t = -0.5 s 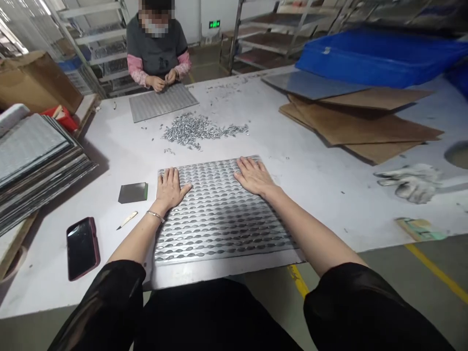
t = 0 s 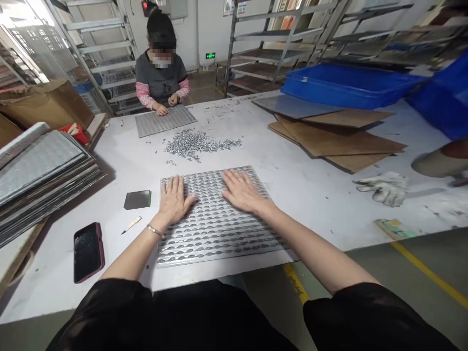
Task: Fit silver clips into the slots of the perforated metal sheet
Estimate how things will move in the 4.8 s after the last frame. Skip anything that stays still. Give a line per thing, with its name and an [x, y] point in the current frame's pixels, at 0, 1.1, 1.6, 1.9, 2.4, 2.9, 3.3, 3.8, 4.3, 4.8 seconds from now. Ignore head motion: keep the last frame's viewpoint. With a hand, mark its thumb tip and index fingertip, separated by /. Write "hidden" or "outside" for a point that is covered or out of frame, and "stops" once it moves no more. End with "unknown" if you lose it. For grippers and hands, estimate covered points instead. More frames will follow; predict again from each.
left hand: [195, 199]/[183, 182] [195, 252]/[178, 217] [186, 251]/[172, 224] [188, 235]/[176, 207] [218, 206]/[209, 184] [222, 181]/[214, 168] [224, 183]/[214, 170] [193, 230]/[182, 208] [188, 239]/[177, 218] [191, 186]/[179, 175]
right hand: [221, 192]/[221, 176] [208, 247]/[203, 220] [192, 253]/[189, 224] [203, 227]/[202, 201] [226, 196]/[228, 179] [227, 172]/[228, 163] [227, 175]/[228, 166] [250, 223]/[246, 202] [249, 229]/[246, 209] [258, 221]/[260, 199]

